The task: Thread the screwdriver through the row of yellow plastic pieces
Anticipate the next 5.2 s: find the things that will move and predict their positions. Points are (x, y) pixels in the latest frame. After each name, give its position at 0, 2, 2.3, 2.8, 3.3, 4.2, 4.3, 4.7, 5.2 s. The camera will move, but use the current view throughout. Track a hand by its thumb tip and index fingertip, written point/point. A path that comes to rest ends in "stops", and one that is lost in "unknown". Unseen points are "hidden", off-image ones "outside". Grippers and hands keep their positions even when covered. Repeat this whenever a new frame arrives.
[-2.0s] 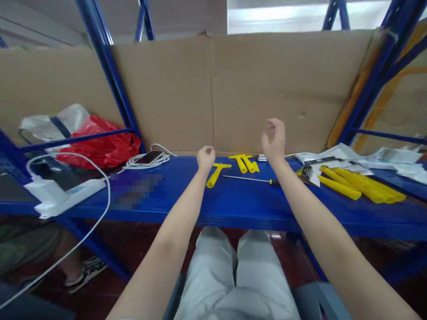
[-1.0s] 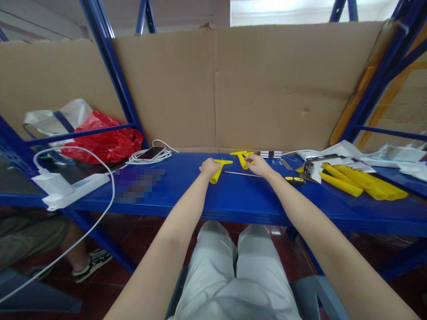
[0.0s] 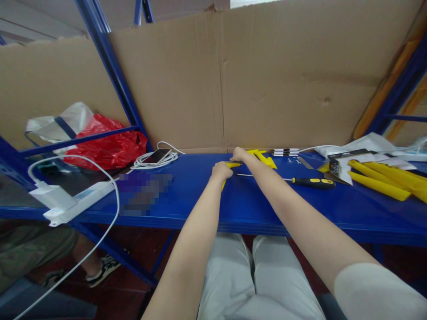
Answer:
yellow T-shaped scraper handle: (225, 173) (217, 164) (214, 167) (215, 166) (216, 168) (220, 177) stops
flat yellow clamp plate: hidden (230, 164) (230, 164) (230, 163) (244, 156) (252, 186) stops
thin metal scraper blade: hidden (231, 162) (231, 162) (229, 159) (243, 153) (254, 157) (259, 150) (307, 158) (305, 162)
left hand: (228, 174)/(227, 167) (219, 161)/(217, 160) (214, 164)/(212, 163) (215, 164)/(213, 163) unknown
right hand: (230, 160)/(232, 158) (256, 157)/(255, 157) (231, 166)/(233, 161) (231, 164)/(232, 165) (244, 157)/(245, 157) (254, 160)/(256, 159) (258, 155)/(260, 154) (304, 157)/(309, 156) (303, 163)/(303, 162)

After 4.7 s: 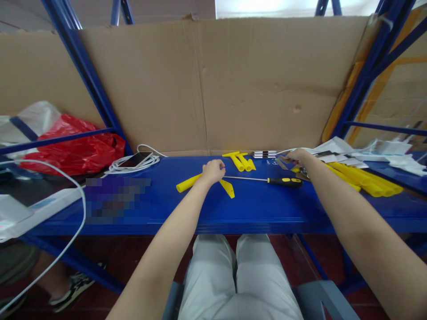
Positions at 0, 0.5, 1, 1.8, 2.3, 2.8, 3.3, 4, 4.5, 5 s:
flat yellow clamp plate: (228, 188) (228, 188) (228, 188) (228, 188) (219, 187) (223, 183) (233, 171) (258, 162) (261, 157) (256, 162)
left hand: (223, 170)/(225, 168) (221, 170)/(224, 170) (206, 171)/(205, 166) unknown
right hand: (282, 159)/(286, 158) (282, 164)/(282, 164) (269, 154)/(268, 156) (216, 198)/(225, 187) (227, 191)/(226, 189) (233, 184)/(232, 184) (240, 166)/(234, 162) (263, 155)/(261, 150) (265, 156)/(267, 153) (257, 160)/(257, 158)

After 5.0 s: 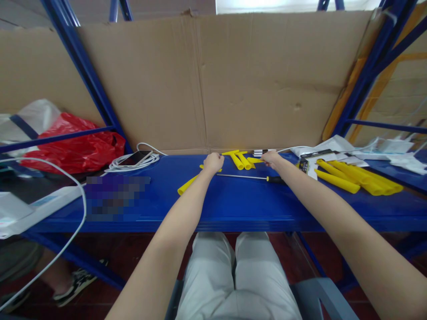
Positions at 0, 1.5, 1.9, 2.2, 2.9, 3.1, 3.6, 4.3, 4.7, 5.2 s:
yellow T-shaped scraper handle: (189, 183) (189, 183) (189, 183) (189, 183) (189, 183) (189, 183) (189, 183) (189, 183) (189, 183) (205, 172)
left hand: (220, 157)/(220, 161) (221, 158)/(222, 163) (234, 157)/(236, 163) (240, 155)/(239, 162) (238, 163)/(237, 167) (235, 162)/(235, 167) (234, 162)/(235, 167) (228, 159)/(229, 164) (217, 158)/(219, 160) (217, 173)/(211, 166)
right hand: (257, 159)/(257, 156) (255, 165)/(251, 160) (241, 157)/(236, 157) (239, 158)/(235, 161) (259, 152)/(257, 154) (266, 154)/(266, 155) (269, 159)/(267, 161) (269, 158)/(264, 157) (269, 160)/(262, 159) (265, 156)/(260, 155)

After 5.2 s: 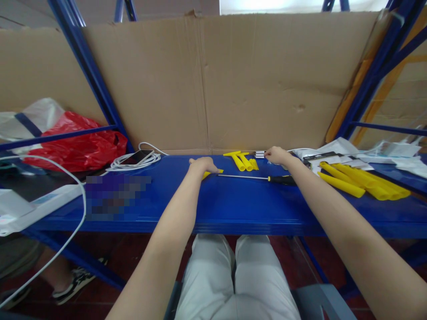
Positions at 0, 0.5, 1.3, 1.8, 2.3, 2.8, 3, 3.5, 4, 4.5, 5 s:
yellow T-shaped scraper handle: (207, 173) (211, 171) (236, 162) (239, 162) (239, 157) (246, 151) (251, 150) (239, 152) (228, 158) stops
left hand: (219, 174)/(213, 167) (214, 173)/(213, 164) (233, 165)/(234, 162) (236, 168)/(239, 165) (238, 161)/(239, 160) (239, 164)/(242, 154) (240, 165)/(246, 152) (234, 156)/(239, 150) (228, 161)/(228, 155) (234, 169)/(232, 160) (232, 168)/(233, 161)
right hand: (267, 157)/(262, 157) (257, 159)/(252, 160) (242, 166)/(238, 157) (246, 152)/(249, 156) (245, 155)/(250, 161) (261, 143)/(265, 147) (271, 142)/(274, 144) (264, 145)/(264, 144) (254, 153)/(254, 153) (251, 160)/(247, 160) (247, 170)/(239, 167)

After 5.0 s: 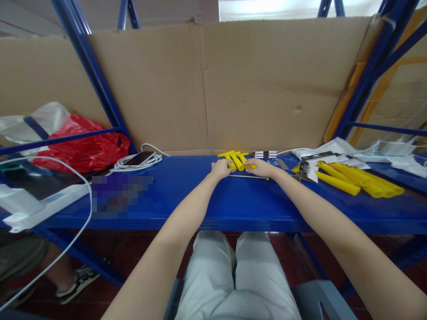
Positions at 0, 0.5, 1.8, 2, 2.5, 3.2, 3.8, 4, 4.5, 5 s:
left hand: (232, 168)/(233, 162) (230, 168)/(235, 163) (232, 168)/(239, 164) (230, 168)/(239, 165) (228, 169)/(238, 164) (235, 170)/(237, 163) (235, 169)/(237, 163) (235, 170)/(236, 163) (236, 166)/(238, 161) (236, 162)/(241, 160)
right hand: (246, 170)/(239, 167) (245, 171)/(237, 167) (250, 166)/(239, 164) (250, 167)/(239, 164) (247, 168)/(239, 164) (246, 168)/(239, 165) (248, 168)/(240, 164) (248, 168)/(240, 164) (263, 154)/(257, 149) (314, 173)/(310, 172)

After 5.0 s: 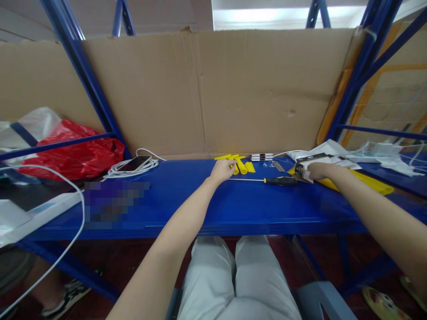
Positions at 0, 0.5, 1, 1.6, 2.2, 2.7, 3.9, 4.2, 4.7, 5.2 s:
yellow scraper with blade: (325, 181) (322, 176) (310, 155) (254, 146) (237, 152) (234, 156) (240, 156) (238, 157) (228, 155) (217, 148)
black and white packaging card: (304, 172) (303, 171) (299, 153) (245, 143) (243, 149) (242, 152) (237, 153) (238, 152) (238, 152) (249, 149)
left hand: (233, 166)/(238, 163) (234, 167)/(239, 165) (237, 168)/(243, 166) (248, 160)/(248, 159) (246, 158)/(244, 151) (248, 161)/(244, 152) (228, 149)/(235, 148) (221, 141)/(231, 143) (213, 147)/(219, 148) (208, 146)/(209, 148)
right hand: (309, 174)/(305, 173) (312, 174)/(303, 169) (312, 158)/(306, 151) (253, 150)/(249, 137) (245, 160)/(241, 145) (245, 163)/(239, 150) (251, 153)/(246, 154) (250, 153)/(250, 153) (248, 151)/(248, 153) (257, 146)/(257, 147)

